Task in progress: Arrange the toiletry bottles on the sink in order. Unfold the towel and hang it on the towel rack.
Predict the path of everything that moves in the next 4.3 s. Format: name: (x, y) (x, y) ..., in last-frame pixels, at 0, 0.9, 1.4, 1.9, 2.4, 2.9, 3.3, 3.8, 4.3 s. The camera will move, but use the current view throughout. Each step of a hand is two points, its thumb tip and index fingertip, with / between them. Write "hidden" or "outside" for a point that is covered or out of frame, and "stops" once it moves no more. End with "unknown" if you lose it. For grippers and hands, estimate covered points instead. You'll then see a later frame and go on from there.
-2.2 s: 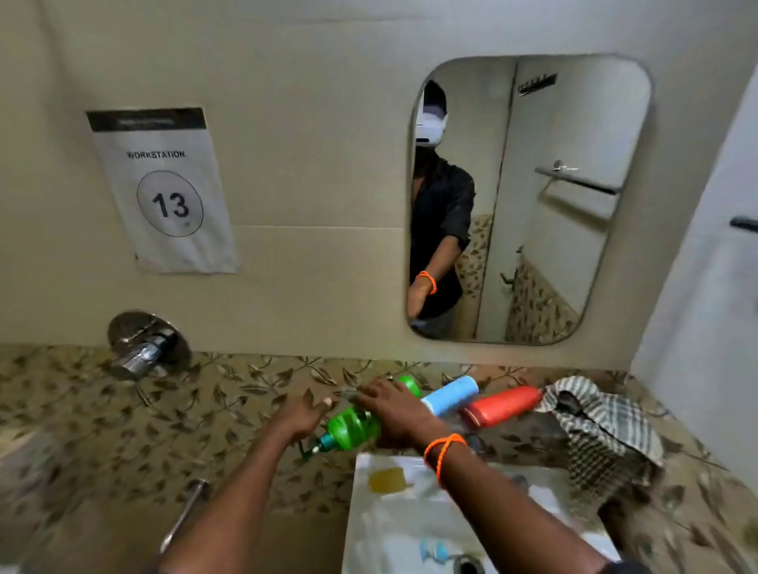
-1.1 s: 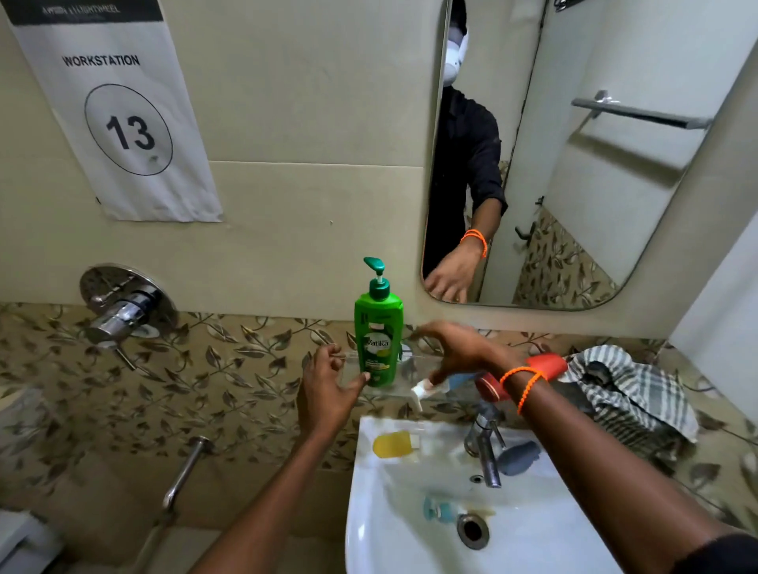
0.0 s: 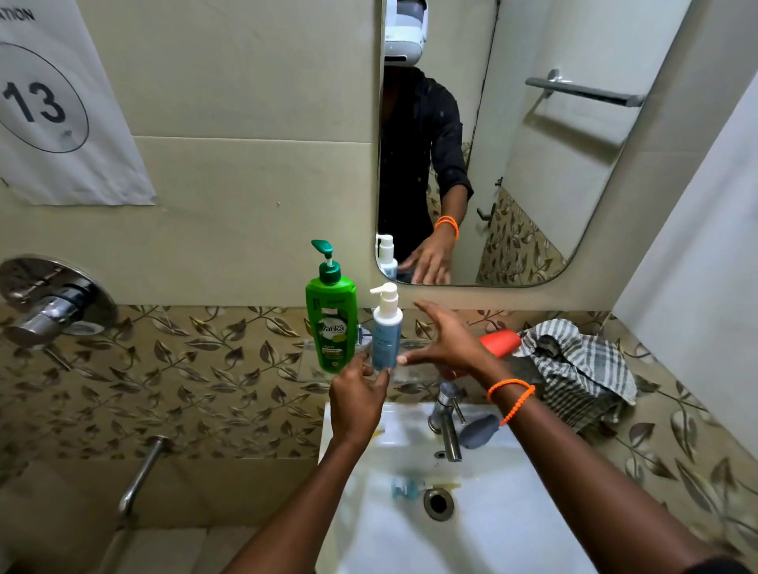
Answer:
red shampoo bottle: (493, 347) (467, 332) (502, 324) stops
checkered towel: (574, 370) (574, 370) (562, 381) (600, 365) (627, 407) (664, 397) outside outside outside
left hand: (387, 369)/(369, 352) (441, 363)/(436, 346) (472, 384)/(461, 364) (635, 315)/(610, 286) (682, 336)/(690, 267) (753, 166)/(718, 182) outside outside outside
right hand: (401, 363)/(415, 304) (448, 330)/(447, 304) (555, 353)/(568, 330) (647, 280)/(645, 286) outside outside unknown

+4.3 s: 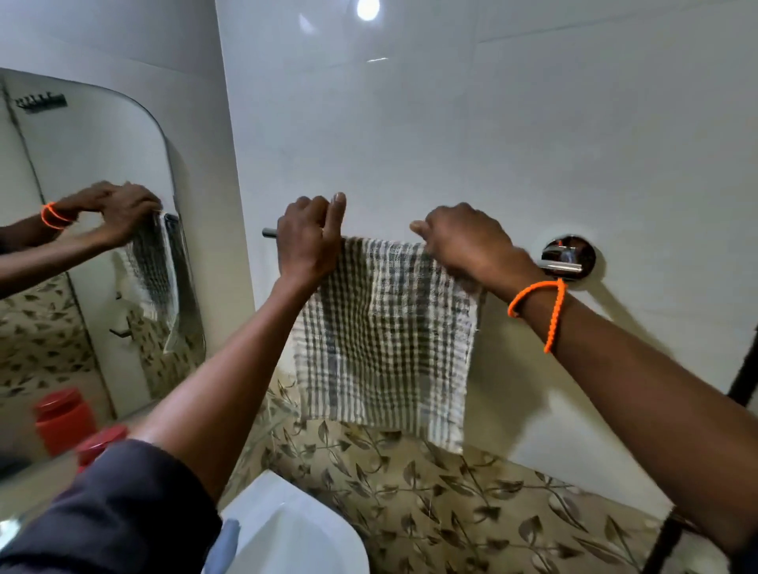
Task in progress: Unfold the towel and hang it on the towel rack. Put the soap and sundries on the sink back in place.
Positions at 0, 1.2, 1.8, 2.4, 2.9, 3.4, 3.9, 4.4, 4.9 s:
checkered towel: (386, 337) (392, 337) (391, 325) (385, 313) stops
small blue-grey tube: (223, 547) (223, 547) (223, 547) (223, 547) (223, 547) (223, 547) (211, 553) (221, 530) (220, 529)
left hand: (337, 196)/(323, 232) (344, 216)/(334, 245) (337, 207)/(329, 229) (224, 454)/(236, 471) outside outside outside (249, 571)/(242, 552) outside
right hand: (421, 222)/(439, 235) (404, 221)/(418, 224) (409, 217)/(427, 229) (244, 429)/(254, 431) outside outside (207, 555)/(201, 547) (223, 542)/(214, 530) outside/(243, 554)

